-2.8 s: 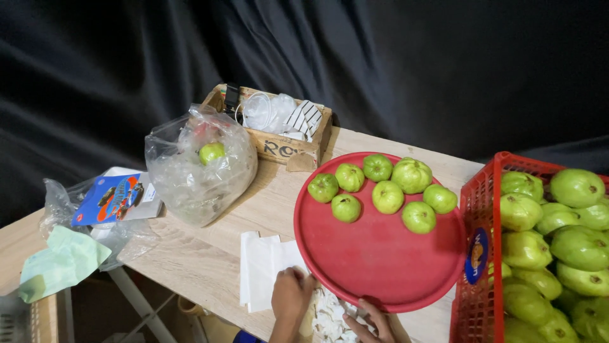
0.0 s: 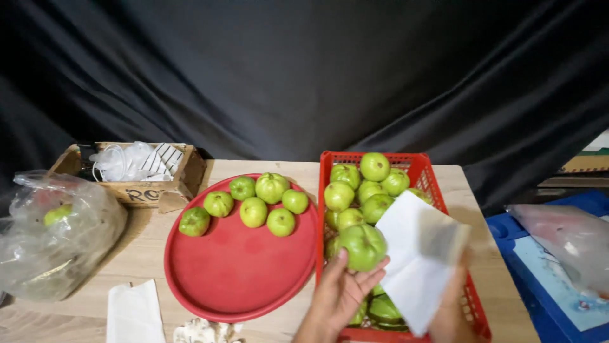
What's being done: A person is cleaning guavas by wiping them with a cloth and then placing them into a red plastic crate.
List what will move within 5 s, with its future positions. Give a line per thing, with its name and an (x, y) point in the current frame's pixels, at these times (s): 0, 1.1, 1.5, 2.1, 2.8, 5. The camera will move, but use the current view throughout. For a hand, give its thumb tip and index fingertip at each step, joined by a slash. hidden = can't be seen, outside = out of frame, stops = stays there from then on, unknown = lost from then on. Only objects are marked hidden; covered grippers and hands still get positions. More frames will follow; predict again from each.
large green guava: (362, 248) (396, 271) (390, 276) (388, 281) (386, 281) (389, 288)
white wiping tissue: hidden (397, 246) (399, 261) (398, 265) (390, 258) (382, 259)
left hand: (344, 251)/(359, 239) (410, 281)/(385, 264) (407, 289)/(380, 263) (402, 293)/(379, 266) (397, 295)/(376, 265) (410, 309)/(372, 265)

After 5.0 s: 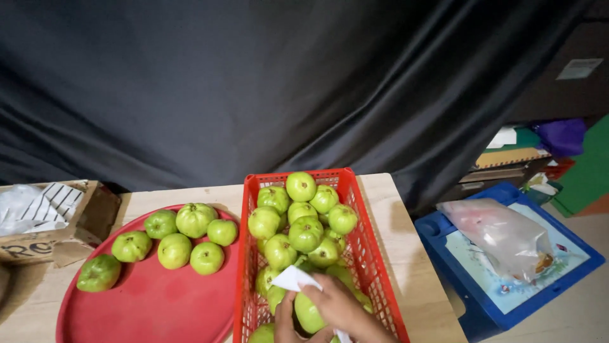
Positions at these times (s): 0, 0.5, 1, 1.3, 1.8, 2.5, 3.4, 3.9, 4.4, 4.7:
large green guava: (311, 312) (311, 308) (312, 304) (306, 311) (311, 300) (319, 311) (309, 282) (311, 287) (314, 292) (313, 293)
white wiping tissue: (300, 283) (289, 308) (309, 270) (301, 288) (315, 266) (338, 294) (320, 300) (292, 309) (320, 280) (289, 300)
left hand: (336, 330)/(297, 288) (329, 320)/(295, 284) (334, 323)/(300, 280) (331, 325)/(299, 285) (320, 322)/(299, 283) (324, 327)/(306, 285) (294, 266)/(304, 261) (285, 275)/(284, 263) (295, 275)/(306, 267) (294, 274)/(297, 269)
right hand: (301, 287)/(291, 289) (287, 318)/(281, 297) (308, 269)/(307, 274) (306, 294)/(299, 277) (311, 260)/(303, 266) (309, 262)/(300, 273) (297, 255)/(286, 254) (288, 285)/(273, 266) (309, 248)/(301, 246) (277, 296)/(269, 274)

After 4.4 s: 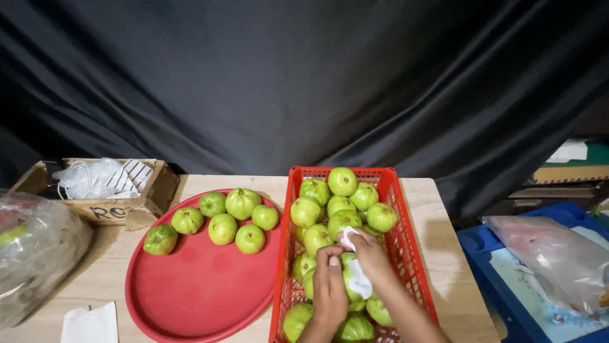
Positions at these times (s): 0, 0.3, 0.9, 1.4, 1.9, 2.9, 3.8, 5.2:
large green guava: (349, 276) (349, 278) (348, 281) (349, 275) (341, 279) hidden (315, 255) (334, 273)
white wiping tissue: (356, 267) (326, 279) (338, 255) (340, 245) (330, 251) (308, 247) (326, 249) (333, 249)
left hand: (333, 258)/(343, 252) (331, 258)/(334, 254) (329, 256)/(326, 237) (335, 259)/(329, 233) (327, 256)/(322, 238) (301, 244)/(328, 233) (294, 249)/(328, 238) (323, 254)/(330, 247)
right hand: (348, 235)/(340, 233) (315, 274)/(309, 254) (337, 240)/(331, 241) (348, 247)/(343, 239) (339, 255)/(326, 248) (319, 274)/(304, 258) (315, 275)/(314, 241) (336, 259)/(327, 249)

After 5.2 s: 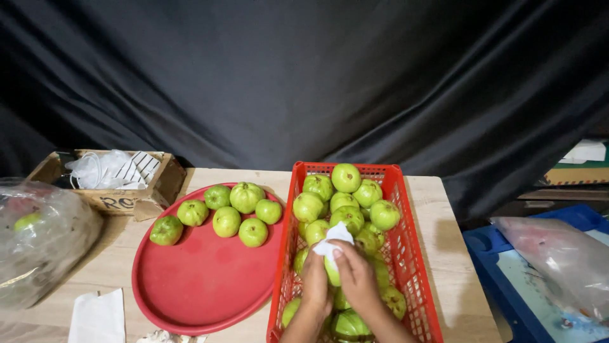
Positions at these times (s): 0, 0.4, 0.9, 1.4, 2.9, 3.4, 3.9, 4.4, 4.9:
large green guava: (334, 267) (332, 261) (327, 256) (330, 257) (337, 263) (335, 259) (328, 255) stops
white wiping tissue: (334, 243) (352, 248) (344, 252) (363, 241) (350, 256) (361, 253) (346, 264) (353, 254) (345, 261)
left hand: (325, 248)/(332, 241) (313, 241)/(328, 242) (307, 241)/(328, 234) (309, 240)/(330, 241) (324, 243)/(338, 244) (320, 245)/(330, 241) (307, 241)/(324, 240) stops
right hand: (337, 253)/(328, 243) (356, 238)/(357, 230) (339, 257)/(337, 251) (368, 239)/(363, 233) (351, 248)/(344, 239) (362, 238)/(355, 241) (345, 254)/(342, 246) (354, 246)/(352, 241) (349, 250)/(347, 247)

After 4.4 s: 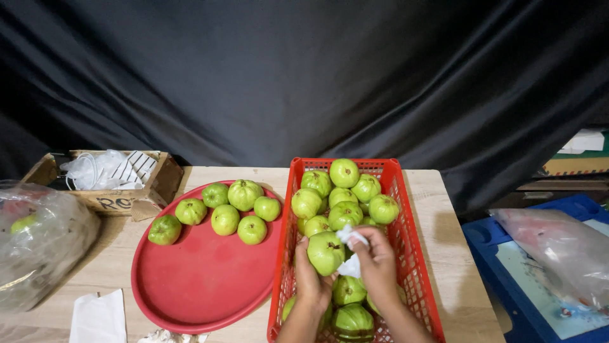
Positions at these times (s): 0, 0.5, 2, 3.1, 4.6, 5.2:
large green guava: (326, 253) (328, 252) (328, 252) (334, 258) (341, 258) (346, 260)
white wiping tissue: (350, 251) (343, 257) (356, 256) (339, 243) (351, 252) (369, 238)
left hand: (305, 238)/(324, 238) (307, 238)/(323, 234) (307, 237)/(323, 238) (315, 239)/(332, 239) (324, 240)/(336, 243) (332, 243)/(340, 243)
right hand: (352, 243)/(349, 238) (346, 247)/(344, 243) (366, 233)/(361, 226) (346, 252)/(343, 237) (350, 253)/(349, 239) (372, 245)/(365, 229)

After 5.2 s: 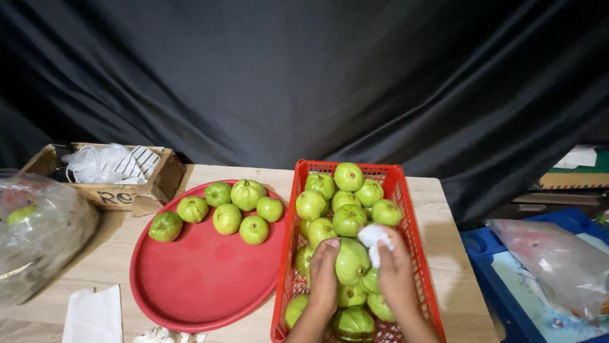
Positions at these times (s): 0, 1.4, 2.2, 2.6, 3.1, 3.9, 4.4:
large green guava: (350, 261) (352, 260) (349, 259) (356, 266) (341, 269) (344, 273) (361, 285)
white wiping tissue: (374, 240) (364, 251) (366, 267) (380, 258) (344, 258) (344, 262) (370, 259)
left hand: (336, 243)/(344, 244) (359, 273)/(354, 233) (344, 249)/(346, 244) (344, 259)/(352, 243) (330, 244)/(349, 245) (334, 250)/(341, 257) (356, 259)/(362, 262)
right hand: (377, 247)/(369, 231) (366, 247)/(358, 227) (369, 245)/(350, 234) (384, 240)/(361, 238) (338, 267)/(331, 243) (346, 261)/(339, 237) (365, 248)/(355, 240)

